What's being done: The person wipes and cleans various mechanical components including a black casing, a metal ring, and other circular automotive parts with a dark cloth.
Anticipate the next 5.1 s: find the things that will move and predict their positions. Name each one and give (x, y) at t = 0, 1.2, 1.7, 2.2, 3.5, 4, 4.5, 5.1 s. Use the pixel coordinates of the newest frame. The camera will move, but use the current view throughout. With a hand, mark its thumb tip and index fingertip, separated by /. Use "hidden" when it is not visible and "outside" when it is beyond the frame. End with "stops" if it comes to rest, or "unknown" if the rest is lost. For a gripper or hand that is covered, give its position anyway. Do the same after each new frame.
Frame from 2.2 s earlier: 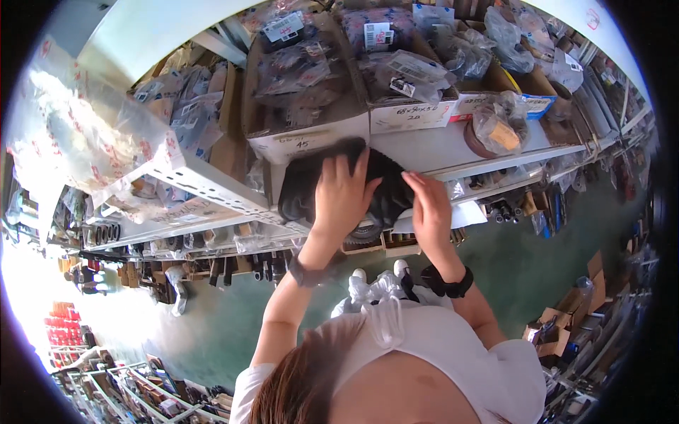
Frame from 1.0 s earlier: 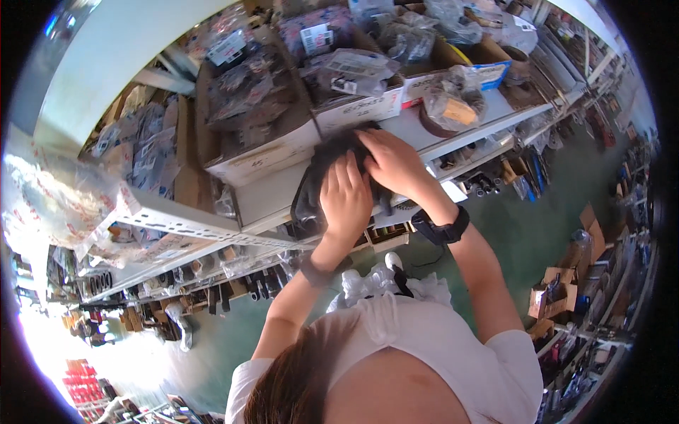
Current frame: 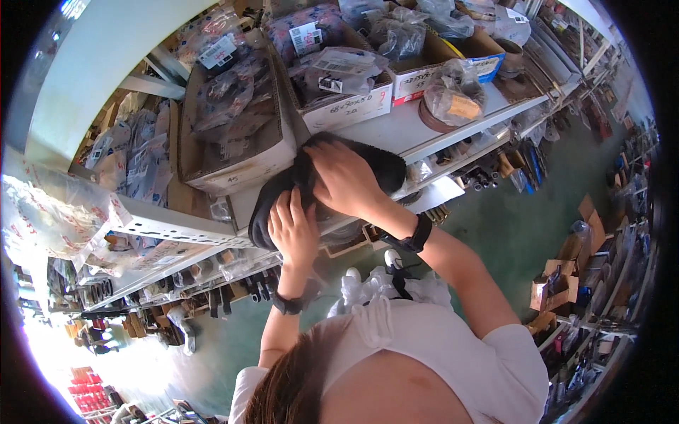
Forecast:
black cloth: (316, 182) (304, 194) (303, 197) (273, 209) (292, 214) (269, 297) (246, 281) (251, 259)
left hand: (309, 206)/(293, 189) (294, 201)/(280, 183) (322, 204)/(313, 185) (275, 208)/(259, 195) (293, 241)/(283, 233) (289, 314)/(277, 310) (258, 299)/(245, 288) (259, 276)/(255, 266)
right hand: (319, 179)/(311, 152) (322, 172)/(321, 140) (337, 206)/(328, 180) (286, 202)/(276, 178) (315, 211)/(299, 200) (274, 299)/(255, 290) (246, 267)/(230, 248) (249, 251)/(237, 233)

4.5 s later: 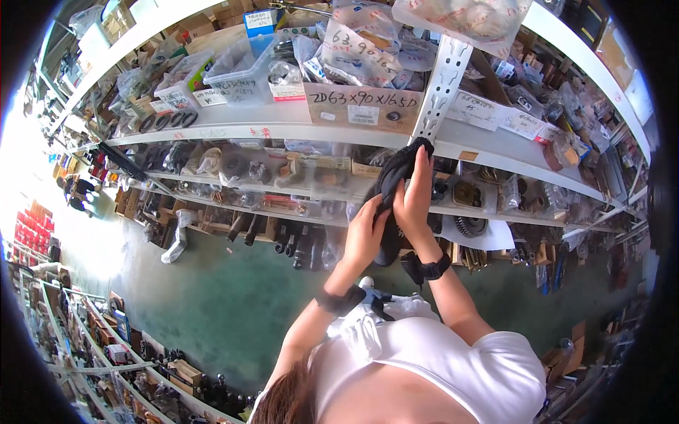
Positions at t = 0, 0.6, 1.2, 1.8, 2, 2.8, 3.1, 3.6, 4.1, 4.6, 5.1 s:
black cloth: (393, 191) (385, 184) (279, 163) (299, 176) (281, 162) (294, 139) (262, 132) (268, 139) (296, 137) (227, 132) (304, 137)
left hand: (383, 216)/(378, 200) (374, 205)/(371, 197) (267, 189)/(268, 181) (298, 198)/(295, 191) (260, 177)/(257, 164) (302, 138)/(304, 127) (267, 143)/(268, 133) (274, 137)/(279, 125) (298, 137)/(302, 123) (219, 142)/(221, 128) (305, 146)/(311, 130)
right hand: (401, 179)/(420, 150) (392, 175)/(403, 152) (284, 158)/(285, 136) (307, 156)/(302, 141) (309, 152)/(307, 135) (287, 139)/(295, 113) (252, 153)/(260, 126) (271, 139)/(285, 121) (306, 131)/(313, 118) (222, 139)/(230, 121) (312, 148)/(322, 130)

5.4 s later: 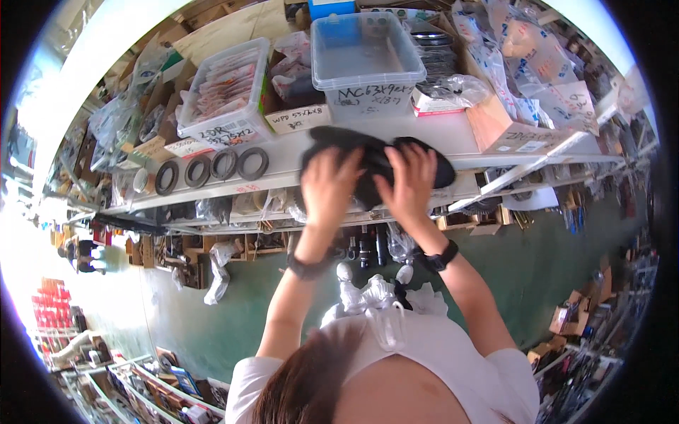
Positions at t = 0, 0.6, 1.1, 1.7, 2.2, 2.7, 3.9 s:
black cloth: (369, 164) (392, 160) (393, 159) (382, 163) (384, 164) (370, 166) (379, 168)
left hand: (355, 172)/(355, 152) (400, 153)/(391, 132) (396, 159)/(389, 137) (375, 134)/(371, 121) (370, 172)/(367, 148) (361, 181)/(354, 153) (371, 134)/(366, 117)
right hand: (379, 177)/(392, 150) (408, 158)/(417, 125) (406, 162)/(412, 134) (388, 139)/(394, 114) (391, 168)/(394, 140) (381, 179)/(384, 157) (382, 127)/(382, 108)

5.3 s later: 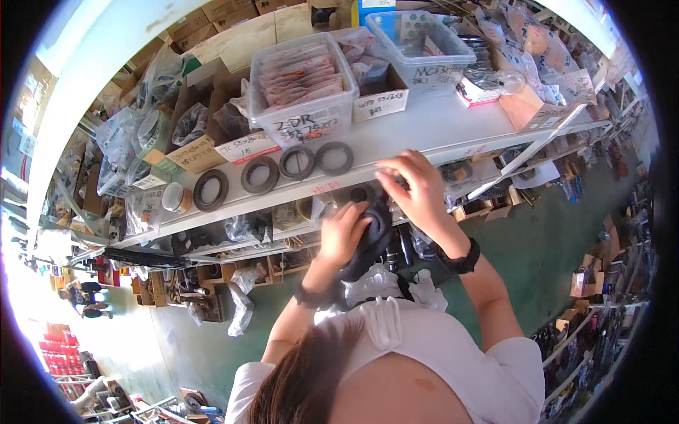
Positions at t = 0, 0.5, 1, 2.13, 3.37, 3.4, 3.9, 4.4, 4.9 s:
black cloth: (369, 228) (321, 251) (326, 261) (319, 270) (324, 277) (325, 276) (329, 272) (336, 267) (326, 267)
large black seal ring: (210, 190) (210, 190) (210, 190) (210, 190) (214, 184) (214, 183) (337, 153) (419, 124) (422, 123)
gray seal ring: (297, 162) (297, 162) (300, 159) (226, 172) (215, 181) (216, 180) (337, 150) (419, 122) (423, 121)
small black seal ring: (334, 159) (340, 151) (301, 153) (225, 169) (217, 180) (218, 179) (338, 148) (420, 120) (424, 118)
left hand: (368, 221)/(366, 207) (317, 248)/(313, 240) (320, 259)/(316, 252) (313, 270)/(309, 264) (318, 282)/(312, 275) (318, 282)/(312, 275) (319, 277)/(313, 270) (331, 270)/(325, 264) (322, 272)/(316, 267)
right hand: (381, 177)/(384, 167) (352, 172)/(355, 162) (313, 173)/(316, 165) (243, 190)/(245, 175) (231, 206)/(230, 190) (230, 205)/(230, 190) (351, 180)/(351, 154) (424, 146)/(432, 129) (419, 126)/(426, 112)

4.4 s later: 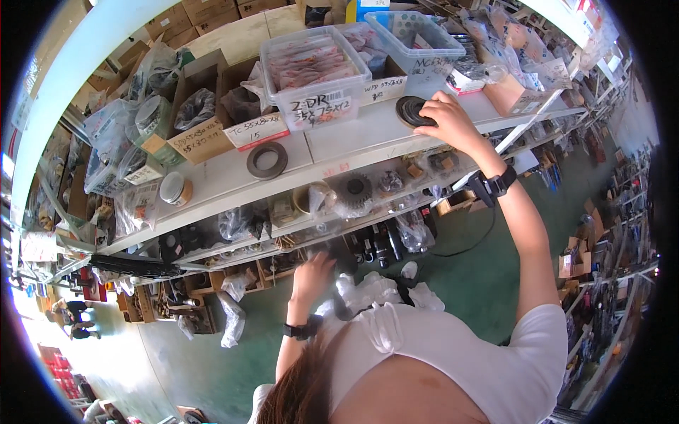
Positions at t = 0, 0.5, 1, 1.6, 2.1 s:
black cloth: (337, 261) (327, 261) (323, 263) (333, 265) (339, 287)
dark seal ring: (266, 160) (266, 160) (268, 164) (416, 101) (415, 101)
left hand: (332, 264)/(325, 259) (323, 266)/(316, 263) (318, 271)/(311, 266) (330, 277)/(322, 269) (321, 285)/(312, 282)
right hand: (419, 134)/(425, 118) (415, 115)/(421, 102) (287, 187)/(284, 167) (414, 114)/(418, 103) (387, 192)/(390, 169)

